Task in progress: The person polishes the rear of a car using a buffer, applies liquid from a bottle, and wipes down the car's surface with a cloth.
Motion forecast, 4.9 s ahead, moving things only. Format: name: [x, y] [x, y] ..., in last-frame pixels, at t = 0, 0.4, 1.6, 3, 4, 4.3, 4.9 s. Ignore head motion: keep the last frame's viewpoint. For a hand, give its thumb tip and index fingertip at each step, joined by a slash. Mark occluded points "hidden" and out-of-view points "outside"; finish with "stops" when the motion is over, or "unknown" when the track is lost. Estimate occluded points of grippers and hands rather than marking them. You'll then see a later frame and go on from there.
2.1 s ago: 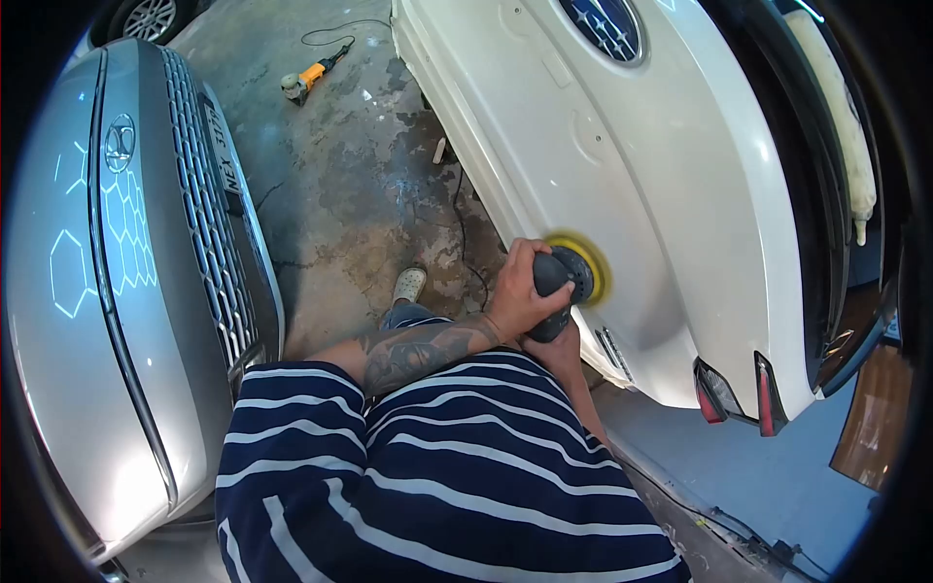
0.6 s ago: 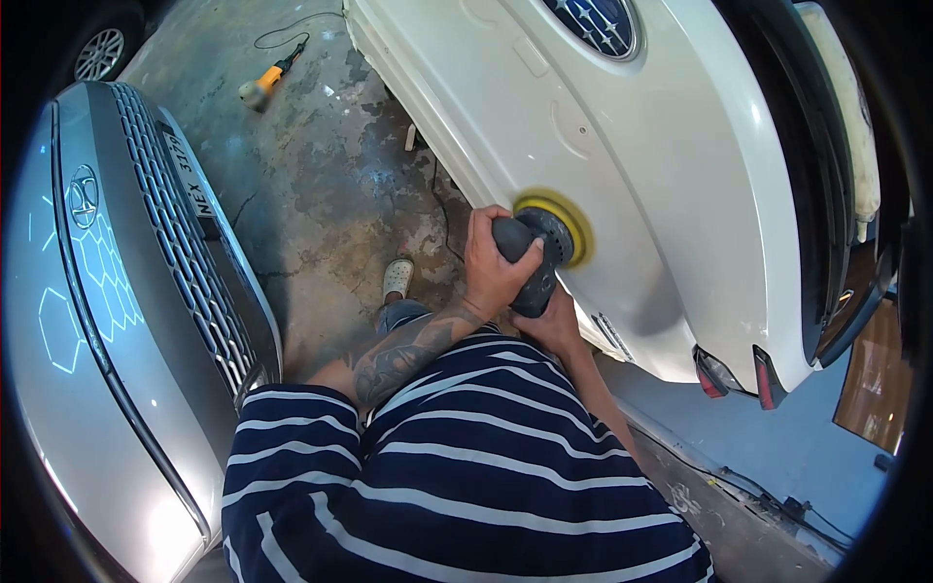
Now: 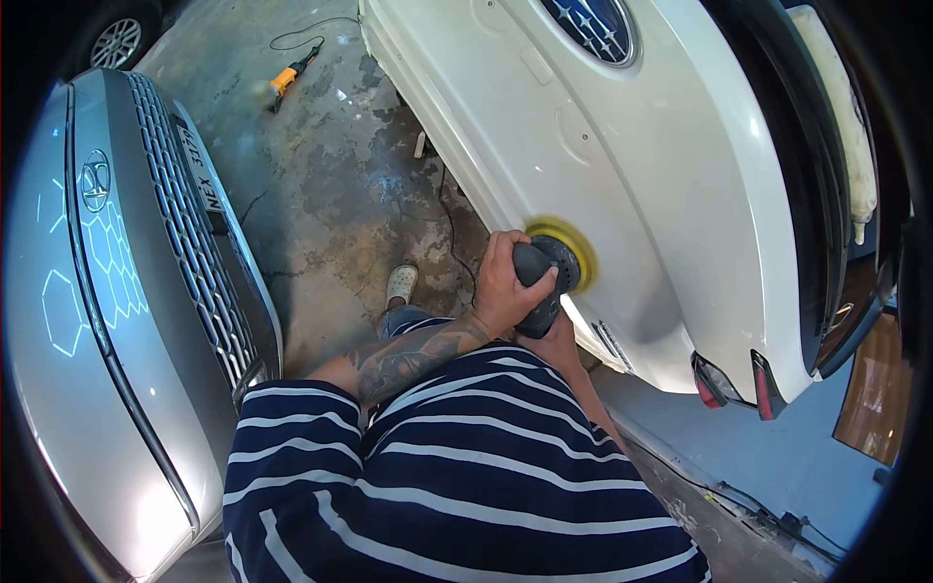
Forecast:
gray electric buffer with yellow pad: [545, 268] [583, 240] [594, 232] [607, 269] [504, 180] [571, 236] [508, 125]
left hand: [552, 272]/[525, 238] [591, 250]/[568, 207] [590, 249]/[571, 192] [618, 294]/[605, 244] [495, 170]/[465, 146] [582, 242]/[553, 198] [516, 116]/[491, 79]
right hand: [512, 334]/[534, 297] [527, 315]/[554, 274] [534, 342]/[555, 321] [555, 366]/[576, 326] [479, 260]/[502, 227] [524, 307]/[550, 266] [456, 215]/[499, 175]

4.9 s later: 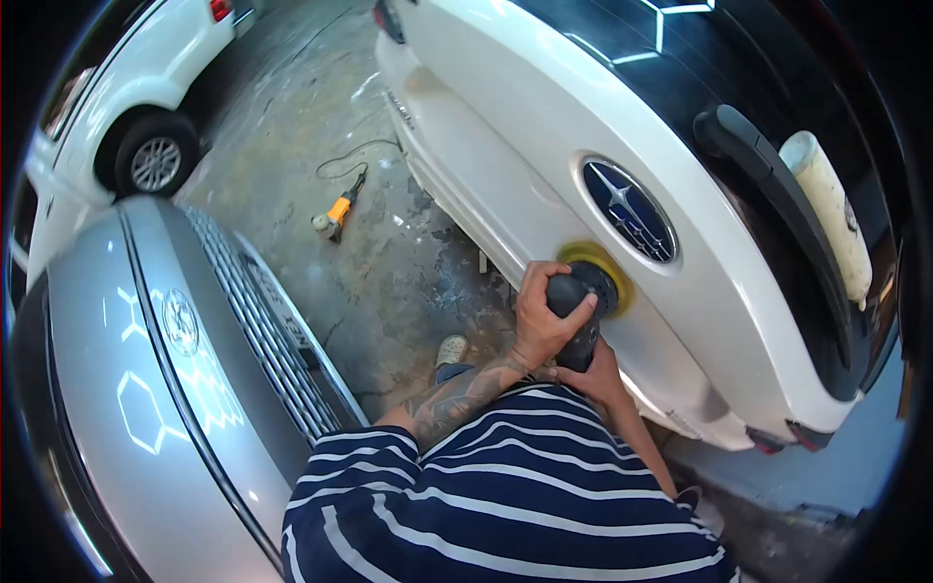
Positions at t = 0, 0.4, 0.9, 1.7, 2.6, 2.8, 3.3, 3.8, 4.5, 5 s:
gray electric buffer with yellow pad: [580, 296] [556, 267] [526, 249] [466, 353] [401, 394] [377, 372] [387, 311] [365, 296] [390, 299] [346, 288]
white squeeze bottle of polish: [831, 211] [831, 211] [831, 211] [831, 211] [876, 323] hidden [602, 361] [627, 385] [567, 326] [450, 196]
left hand: [588, 300]/[564, 271] [570, 257]/[549, 222] [514, 247]/[504, 204] [398, 338]/[501, 362] [330, 378]/[449, 384] [323, 350]/[432, 355] [363, 279]/[419, 315] [341, 260]/[400, 308] [369, 264]/[421, 312] [319, 263]/[381, 301]
right hand: [551, 372]/[576, 326] [522, 362]/[547, 341] [520, 343]/[548, 323] [614, 476]/[630, 425] [890, 252]/[895, 230] unknown

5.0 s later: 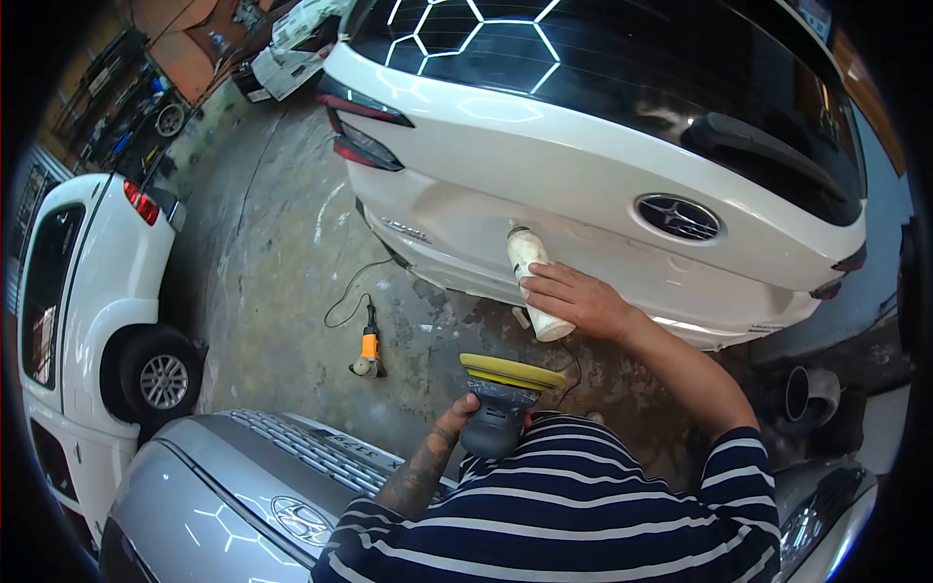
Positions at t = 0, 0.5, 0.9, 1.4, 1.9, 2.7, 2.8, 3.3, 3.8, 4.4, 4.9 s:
gray electric buffer with yellow pad: [500, 404] [465, 402] [474, 392] [490, 389] [483, 394] [683, 346] [678, 335] [643, 318] [525, 251] [510, 250] [525, 250]
white squeeze bottle of polish: [538, 283] [555, 288] [609, 321] [802, 109] [742, 104] [756, 114] stops
left hand: [471, 398]/[527, 396] [432, 400]/[497, 391] [438, 381]/[501, 382] [454, 379]/[518, 390] [447, 385]/[512, 385] [682, 327]/[691, 340] [676, 314]/[689, 333] [612, 320]/[610, 280] [532, 278]/[540, 256] [506, 252]/[505, 220] [533, 265]/[536, 238]
right hand: [553, 314]/[531, 298] [562, 322]/[544, 308] [615, 354]/[597, 336] [806, 134]/[789, 75] [763, 109]/[728, 72] [621, 381]/[634, 366] [622, 374]/[634, 361] [587, 363]/[599, 347] [502, 318]/[524, 297] [500, 323]/[520, 312] [500, 319]/[528, 289]

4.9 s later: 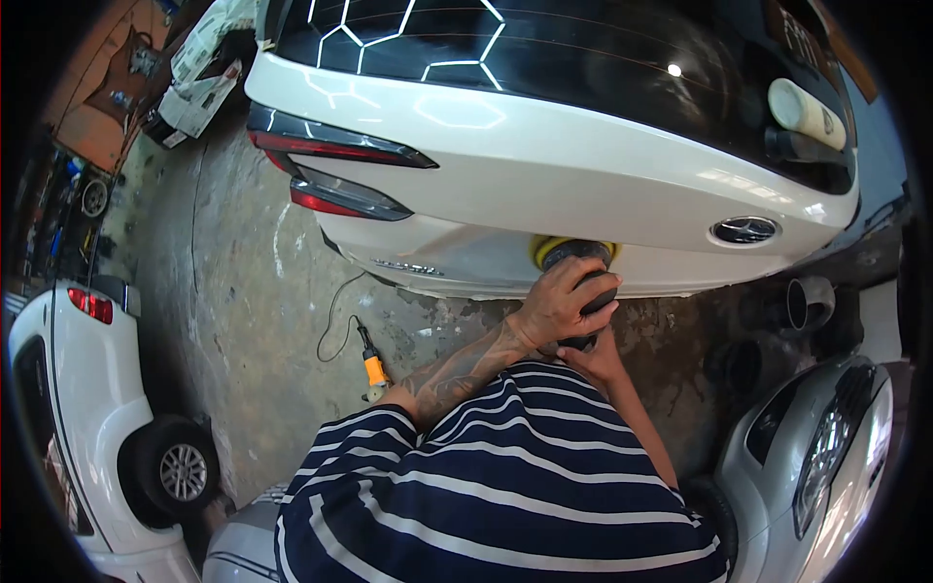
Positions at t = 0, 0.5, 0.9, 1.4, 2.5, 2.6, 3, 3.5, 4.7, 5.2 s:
gray electric buffer with yellow pad: [580, 277] [521, 287] [503, 273] [602, 284] [687, 312] [689, 312] [673, 315] [732, 287] [537, 266] [459, 275]
left hand: [611, 306]/[615, 279] [536, 317]/[525, 287] [515, 297]/[497, 264] [616, 292]/[612, 257] [716, 324]/[717, 298] [718, 324]/[717, 300] [700, 326]/[699, 301] [766, 310]/[766, 285] [567, 306]/[526, 264] [484, 325]/[436, 287]
right hand: [559, 351]/[577, 308] [524, 351]/[524, 317] [509, 339]/[513, 291] [581, 332]/[627, 289] [654, 353]/[690, 328] [657, 353]/[694, 329] [648, 359]/[681, 328] [702, 326]/[732, 308] [532, 329]/[543, 292] [476, 328]/[484, 286]

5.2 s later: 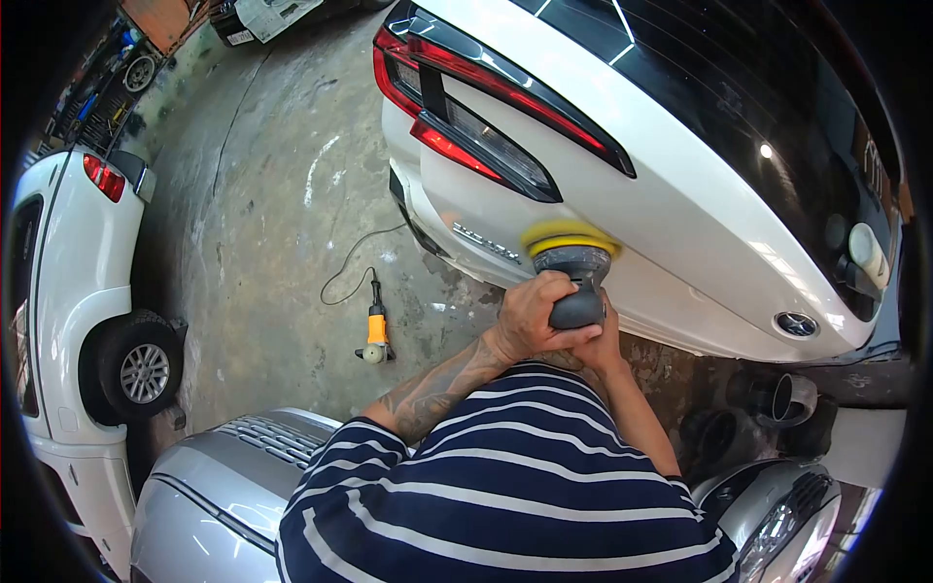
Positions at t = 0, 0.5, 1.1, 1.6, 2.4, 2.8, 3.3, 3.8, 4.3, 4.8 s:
gray electric buffer with yellow pad: [573, 277] [542, 273] [487, 258] [423, 219] [380, 181] [388, 192] [388, 187] [398, 195] [457, 228] [501, 248]
left hand: [595, 334]/[572, 285] [531, 276]/[506, 238] [456, 237]/[451, 230] [393, 195]/[397, 192] [354, 151]/[360, 155] [358, 163]/[366, 166] [358, 161]/[366, 164] [364, 171]/[372, 172] [422, 217]/[417, 205] [469, 266]/[459, 235]
right hand: [558, 330]/[578, 293] [529, 354]/[574, 306] [490, 335]/[522, 281] [425, 289]/[454, 251] [379, 248]/[411, 214] [383, 258]/[418, 218] [383, 254]/[421, 220] [394, 267]/[434, 227] [457, 303]/[492, 257] [503, 333]/[531, 280]

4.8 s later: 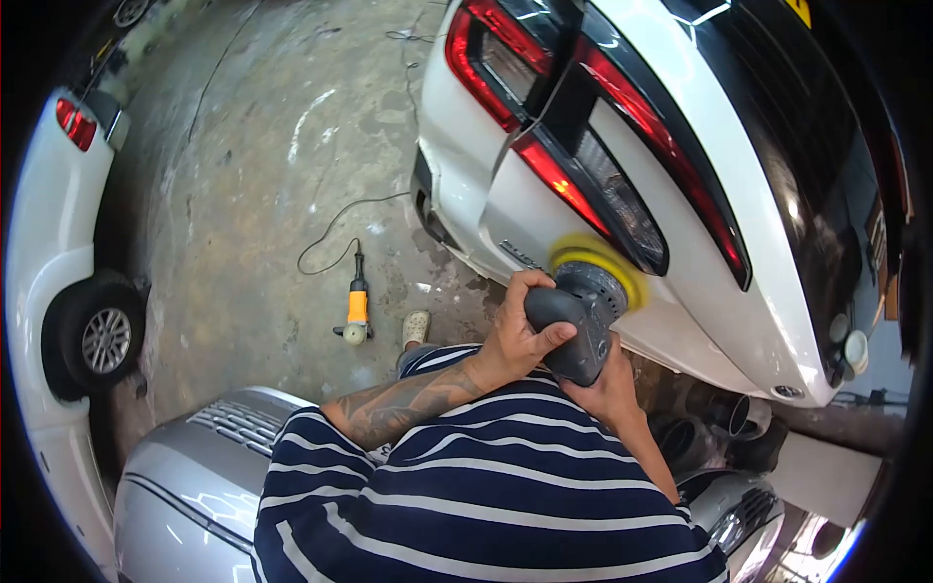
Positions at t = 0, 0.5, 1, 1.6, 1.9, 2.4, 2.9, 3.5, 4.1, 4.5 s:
gray electric buffer with yellow pad: [583, 303] [503, 274] [492, 281] [492, 246] [483, 228] [575, 304] [616, 325] [653, 345] [575, 326] [512, 289]
left hand: [571, 337]/[547, 285] [494, 283]/[454, 243] [473, 282]/[453, 252] [483, 245]/[446, 201] [472, 221]/[430, 178] [576, 352]/[528, 266] [612, 382]/[579, 312] [648, 377]/[632, 331] [581, 367]/[529, 315] [503, 302]/[463, 262]
right hand: [562, 381]/[594, 330] [502, 341]/[534, 291] [487, 344]/[510, 302] [483, 331]/[507, 276] [473, 313]/[500, 260] [557, 377]/[584, 318] [595, 390]/[614, 323] [639, 399]/[649, 343] [583, 384]/[590, 334] [516, 352]/[535, 302]

